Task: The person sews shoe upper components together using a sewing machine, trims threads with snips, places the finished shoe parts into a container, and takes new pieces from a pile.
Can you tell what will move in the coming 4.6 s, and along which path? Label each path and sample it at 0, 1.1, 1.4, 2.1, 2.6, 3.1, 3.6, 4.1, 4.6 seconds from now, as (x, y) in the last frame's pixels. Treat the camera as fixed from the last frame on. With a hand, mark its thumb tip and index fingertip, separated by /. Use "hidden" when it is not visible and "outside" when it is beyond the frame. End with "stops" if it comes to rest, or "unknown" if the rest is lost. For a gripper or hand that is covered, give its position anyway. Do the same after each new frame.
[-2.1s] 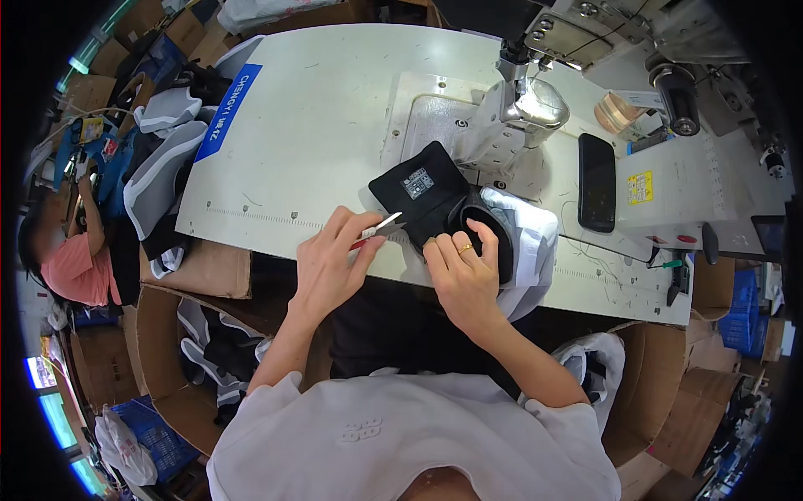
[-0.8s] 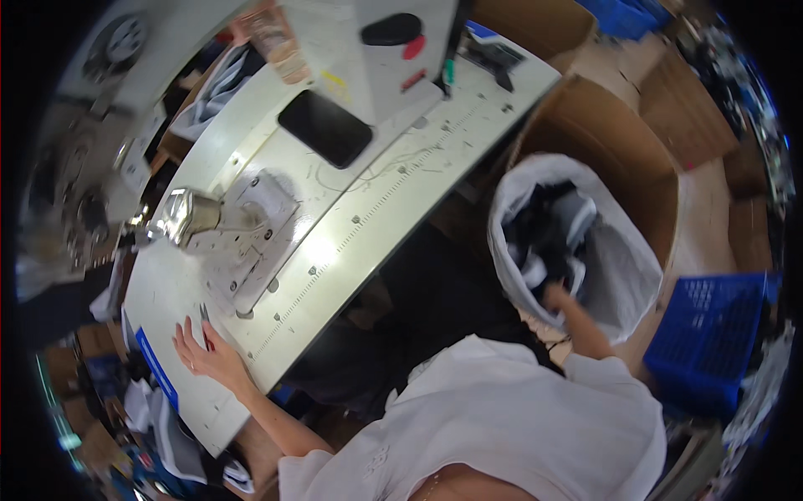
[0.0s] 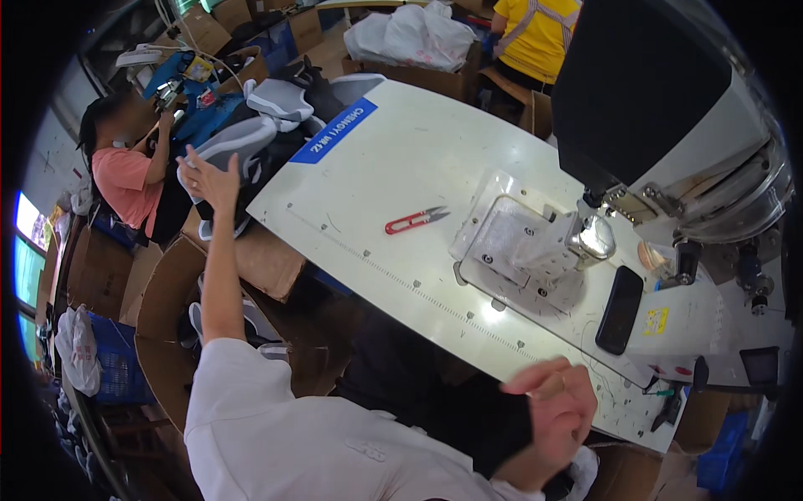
black and white shoe upper: (236, 153) (302, 108) (470, 128) (593, 246) (561, 206) (537, 188) (529, 220) (564, 263) (574, 258)
left hand: (234, 154)/(188, 146) (271, 87)/(265, 87) (422, 73)/(431, 75) (543, 152)/(552, 146) (545, 179)/(547, 170) (533, 134)/(543, 125) (524, 196)/(550, 185) (544, 224)/(562, 215) (544, 236)/(561, 222)
right hand: (571, 421)/(536, 378) (661, 357)/(555, 488) (643, 398)/(541, 453) (623, 214)/(617, 211) (624, 235)/(621, 234) (629, 242)/(627, 247) (627, 270)/(627, 278) (603, 253)/(608, 247) (598, 284)/(612, 267)

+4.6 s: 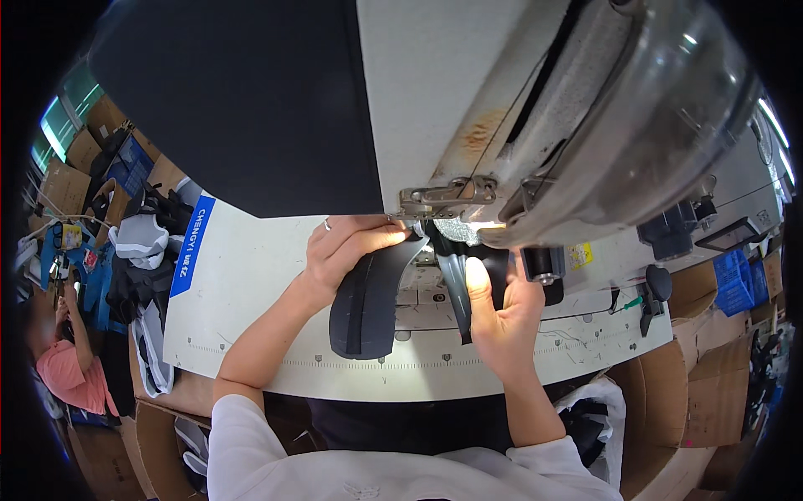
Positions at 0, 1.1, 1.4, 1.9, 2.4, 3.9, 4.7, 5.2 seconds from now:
black and white shoe upper: (420, 276) (423, 278) (429, 280) (420, 281) (419, 284) (413, 291) (413, 289) (410, 274)
left hand: (394, 257)/(399, 236) (387, 255)/(402, 233) (393, 254)/(410, 233) (384, 255)/(399, 233) (391, 261)/(401, 230) (386, 264)/(401, 243) (388, 301)/(407, 267) (386, 282)/(406, 246)
right hand: (477, 270)/(481, 246) (450, 285)/(453, 282) (461, 269)/(516, 213) (444, 275)/(450, 280) (452, 270)/(453, 267) (456, 275)/(458, 281) (449, 266)/(449, 267) (452, 263)/(446, 260)

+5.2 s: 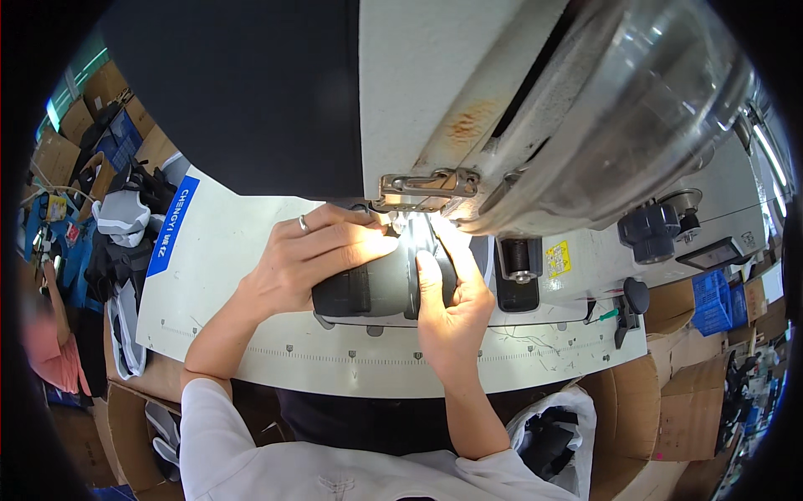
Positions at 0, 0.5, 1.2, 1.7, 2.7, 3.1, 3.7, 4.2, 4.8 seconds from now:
black and white shoe upper: (389, 269) (399, 255) (412, 246) (414, 241) (430, 225) (417, 228) (314, 291) (309, 323) (366, 315)
left hand: (364, 276)/(387, 240) (357, 295)/(385, 251) (366, 270)/(386, 263) (371, 277)/(388, 270) (383, 239)/(383, 224) (356, 229)/(367, 192) (240, 305)/(219, 265) (260, 359)/(269, 304) (360, 291)/(356, 292)
right hand: (431, 261)/(426, 258) (423, 265)/(436, 230) (425, 281)/(450, 267) (421, 278)/(428, 281) (418, 255)/(434, 243) (399, 281)/(410, 271) (372, 315)/(375, 294) (382, 313)/(372, 317) (435, 261)/(461, 256)

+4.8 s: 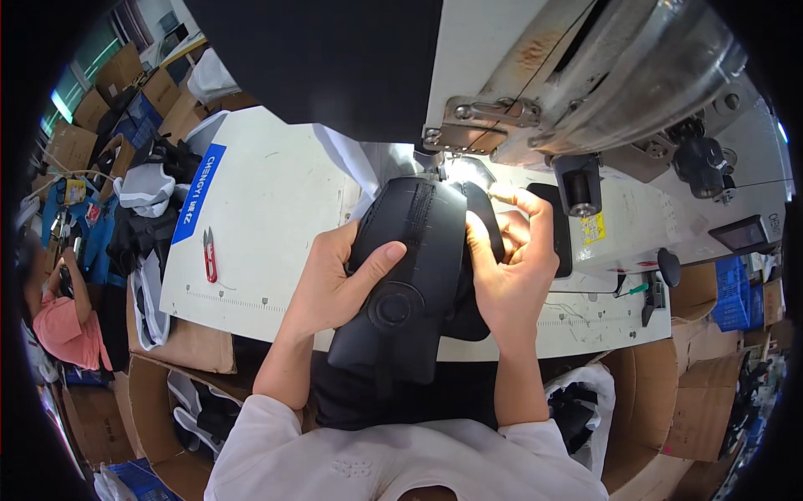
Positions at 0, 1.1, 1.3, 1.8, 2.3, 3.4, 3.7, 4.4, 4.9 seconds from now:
black and white shoe upper: (404, 269) (409, 261) (400, 259) (395, 266) (413, 248) (429, 246) (439, 242) (438, 240) (443, 233)
left hand: (399, 244)/(393, 247) (394, 220)/(395, 234) (390, 214)/(391, 226) (392, 212)/(392, 225) (379, 412)/(432, 326) (380, 301)/(412, 269) (379, 295)/(437, 269) (366, 302)/(423, 278) (369, 275)/(428, 249)
right hand: (475, 216)/(501, 212) (469, 214)/(468, 194) (460, 217)/(463, 200) (467, 239)/(465, 220) (465, 258)/(461, 245) (487, 234)/(469, 211) (489, 243)/(471, 232) (499, 249)/(465, 235) (498, 222)/(491, 218)

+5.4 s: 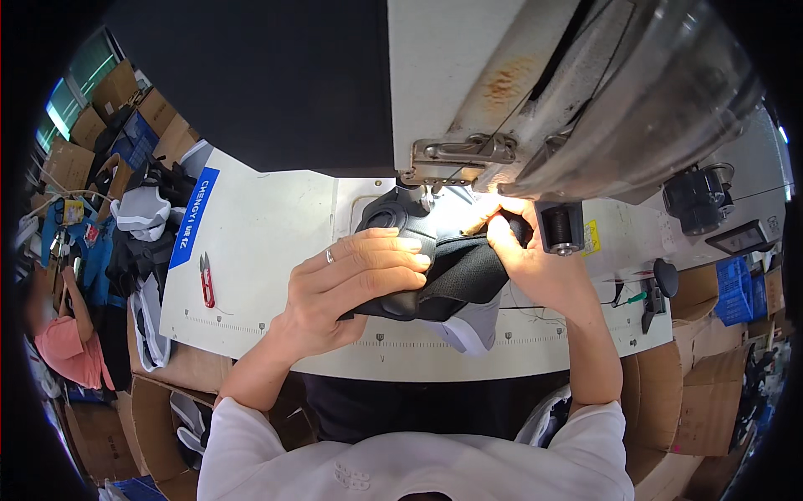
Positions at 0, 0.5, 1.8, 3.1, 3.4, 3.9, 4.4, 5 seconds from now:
black and white shoe upper: (439, 257) (443, 250) (391, 296) (388, 211) (390, 208) (390, 210) (391, 211) (397, 205)
left hand: (357, 299)/(411, 271) (361, 283)/(415, 252) (334, 230)/(344, 226) (400, 263)/(416, 256) (385, 258)/(417, 244) (386, 262)/(408, 252) (401, 262)/(408, 253) (400, 241)/(415, 233)
right hand: (493, 234)/(489, 212) (499, 223)/(508, 221) (434, 288)/(436, 234) (464, 211)/(452, 217) (470, 198)/(452, 200) (466, 200)/(446, 209) (467, 212)/(454, 210) (480, 243)/(462, 194)

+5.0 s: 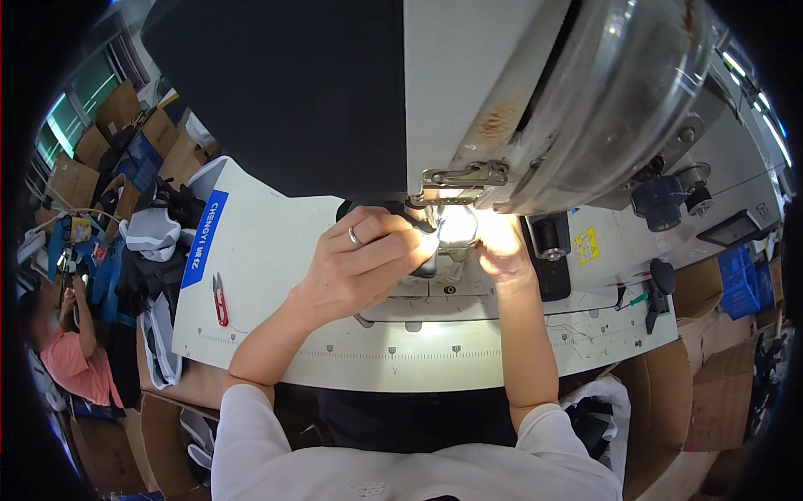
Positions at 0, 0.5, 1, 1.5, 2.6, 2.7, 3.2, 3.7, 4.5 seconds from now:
black and white shoe upper: (401, 223) (405, 223) (314, 257) (407, 305) (455, 327) (449, 330) (412, 363) (402, 325) (386, 315)
left hand: (406, 256)/(420, 247) (379, 230)/(386, 207) (203, 165)/(234, 167) (391, 221)/(389, 204) (411, 257)/(399, 253) (408, 259)/(401, 256) (395, 272)/(388, 269) (397, 197)/(404, 197) (388, 195)/(392, 188)
right hand: (481, 255)/(461, 209) (494, 191)/(487, 193) (323, 293)/(345, 274) (399, 313)/(439, 312) (503, 306)/(473, 289) (496, 308)/(468, 281) (427, 334)/(438, 312) (429, 255)/(429, 253) (420, 253)/(424, 253)

